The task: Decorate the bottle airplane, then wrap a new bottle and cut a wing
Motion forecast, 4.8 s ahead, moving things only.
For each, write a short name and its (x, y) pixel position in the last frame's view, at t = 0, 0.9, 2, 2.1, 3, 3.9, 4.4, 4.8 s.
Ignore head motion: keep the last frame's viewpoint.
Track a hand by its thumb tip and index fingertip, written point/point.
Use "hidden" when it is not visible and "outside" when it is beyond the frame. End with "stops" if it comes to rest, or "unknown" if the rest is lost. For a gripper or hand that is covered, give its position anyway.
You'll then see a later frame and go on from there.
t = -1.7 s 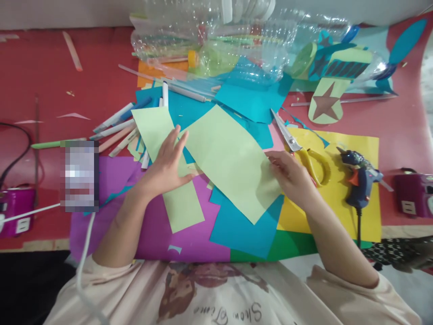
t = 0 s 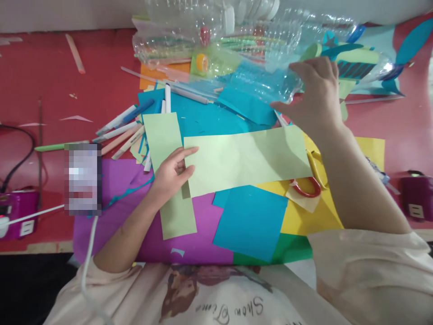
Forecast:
wide light green paper strip: (247, 159) (243, 157) (236, 156) (235, 156) (232, 156) (234, 156) (234, 157) (231, 159)
clear bottle with yellow cap: (249, 76) (244, 153) (225, 146) (224, 147) (218, 148) (220, 150) stops
left hand: (194, 166)/(200, 149) (196, 164)/(194, 143) (214, 172)/(214, 141) (215, 173)/(216, 142) (211, 174)/(214, 141) (214, 174)/(220, 143) (214, 175)/(219, 143) (213, 172)/(208, 137)
right hand: (269, 106)/(284, 70) (246, 178)/(256, 154) (231, 161)/(234, 140) (232, 162)/(233, 139) (222, 185)/(227, 147) (225, 188)/(223, 151) (225, 189)/(221, 150) (225, 190)/(219, 152)

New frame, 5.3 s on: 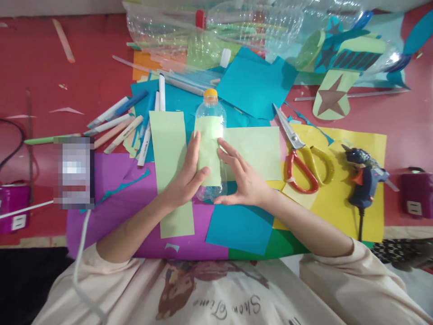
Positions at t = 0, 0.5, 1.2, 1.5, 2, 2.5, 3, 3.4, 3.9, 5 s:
wide light green paper strip: (223, 152) (218, 153) (218, 158) (218, 160) (217, 162) (212, 163) (212, 164) (210, 164) (205, 165) (203, 167)
clear bottle with yellow cap: (210, 148) (209, 146) (211, 141) (212, 141) (214, 140) (207, 143) (207, 145) (207, 141) (202, 142) (198, 144)
left hand: (208, 172)/(200, 133) (200, 160)/(187, 128) (209, 166)/(193, 129) (206, 164)/(197, 131) (211, 171)/(203, 133) (212, 171)/(196, 130) (211, 169)/(196, 131) (201, 156)/(207, 142) (203, 159)/(205, 141) (193, 154)/(204, 154)
right hand: (213, 210)/(214, 148) (212, 216)/(214, 153) (215, 204)/(227, 142) (213, 200)/(223, 145) (211, 202)/(217, 153) (214, 205)/(214, 152) (211, 203)/(215, 151) (211, 202)/(217, 152) (212, 202)/(214, 154) (213, 204)/(209, 156)

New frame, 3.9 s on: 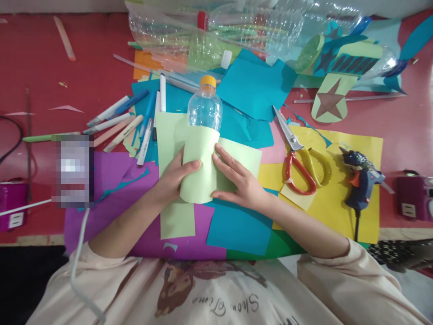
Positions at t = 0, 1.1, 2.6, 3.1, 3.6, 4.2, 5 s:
wide light green paper strip: (205, 165) (203, 167) (199, 170) (198, 162) (201, 160) (202, 157) (208, 167)
clear bottle with yellow cap: (202, 142) (198, 144) (194, 145) (185, 140) (182, 139) (182, 138) (194, 140)
left hand: (203, 159)/(205, 141) (193, 154)/(203, 154) (193, 152)/(202, 154) (187, 148)/(195, 152) (192, 155)/(196, 149) (181, 152)/(192, 144) (197, 158)/(193, 136)
right hand: (211, 202)/(214, 154) (212, 204)/(209, 156) (210, 207)/(205, 165) (210, 201)/(204, 175) (211, 194)/(210, 168) (221, 179)/(210, 159) (231, 163)/(229, 173)

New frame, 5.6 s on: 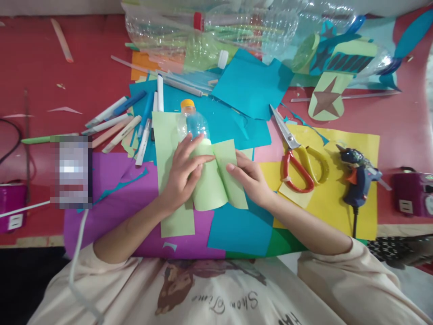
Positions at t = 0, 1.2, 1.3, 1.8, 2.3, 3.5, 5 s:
wide light green paper strip: (213, 178) (218, 177) (218, 178) (220, 177) (219, 179) (221, 178) (205, 166)
clear bottle with yellow cap: (202, 158) (205, 159) (204, 159) (207, 158) (209, 158) (216, 156) (199, 140)
left hand: (201, 166)/(214, 158) (216, 187)/(226, 180) (216, 185)/(228, 178) (216, 182)/(226, 176) (216, 187)/(229, 177) (221, 203)/(228, 175) (206, 170)/(199, 146)
right hand: (227, 164)/(222, 177) (227, 159)/(229, 174) (228, 159)/(228, 174) (226, 161)/(230, 175) (227, 160)/(232, 175) (230, 159)/(246, 171) (228, 165)/(228, 147)

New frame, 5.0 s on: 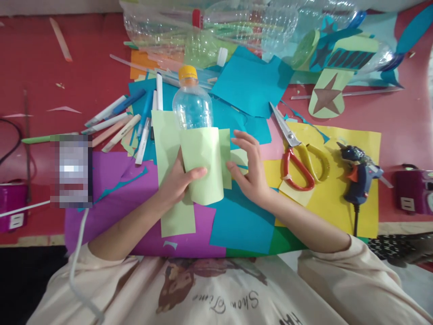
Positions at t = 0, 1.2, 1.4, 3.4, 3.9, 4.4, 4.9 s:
wide light green paper strip: (205, 164) (198, 162) stops
clear bottle with yellow cap: (198, 138) (189, 135) (189, 135) (187, 135) (187, 133) (190, 134) (192, 135)
dark blue hot glue gun: (360, 171) (360, 171) (360, 171) hidden (352, 155) (261, 134) (259, 135)
left hand: (206, 169)/(199, 144) (184, 154)/(200, 148) (187, 158)/(202, 151) (191, 152)/(189, 135) (191, 152)/(191, 139) (192, 151)/(196, 143) (195, 155)/(199, 141)
right hand: (228, 163)/(227, 146) (202, 207)/(212, 161) (202, 207)/(213, 162) unknown

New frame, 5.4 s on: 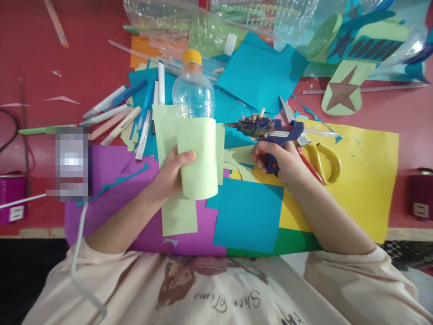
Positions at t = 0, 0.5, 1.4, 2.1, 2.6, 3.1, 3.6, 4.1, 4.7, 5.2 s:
wide light green paper strip: (200, 158) (200, 158) (200, 159) (200, 156) (197, 154) (195, 151) (193, 148) (191, 147) (188, 145) (187, 142)
clear bottle with yellow cap: (196, 128) (197, 128) (197, 128) (195, 127) (192, 126) (188, 123) (186, 120) (183, 118) (179, 116) (176, 113)
dark blue hot glue gun: (271, 135) (271, 134) (269, 136) (265, 137) (262, 139) (258, 142) (256, 145) (257, 147) (255, 149) (253, 150)
left hand: (197, 152)/(201, 136) (198, 153)/(204, 140) (198, 152)/(204, 138) (196, 151)/(202, 136) (195, 148)/(200, 134) (192, 144)/(198, 129) (190, 142)/(196, 127) (187, 139)/(195, 127) (184, 137)/(193, 129) (180, 135)/(191, 132)
right hand: (255, 144)/(259, 153) (256, 145)/(260, 153) (254, 146)/(261, 154) (253, 148)/(259, 157) (250, 151)/(255, 157) (246, 154)/(253, 160) (242, 155)/(253, 162) (244, 157)/(252, 164) (241, 158)/(251, 163) (240, 160)/(250, 164)

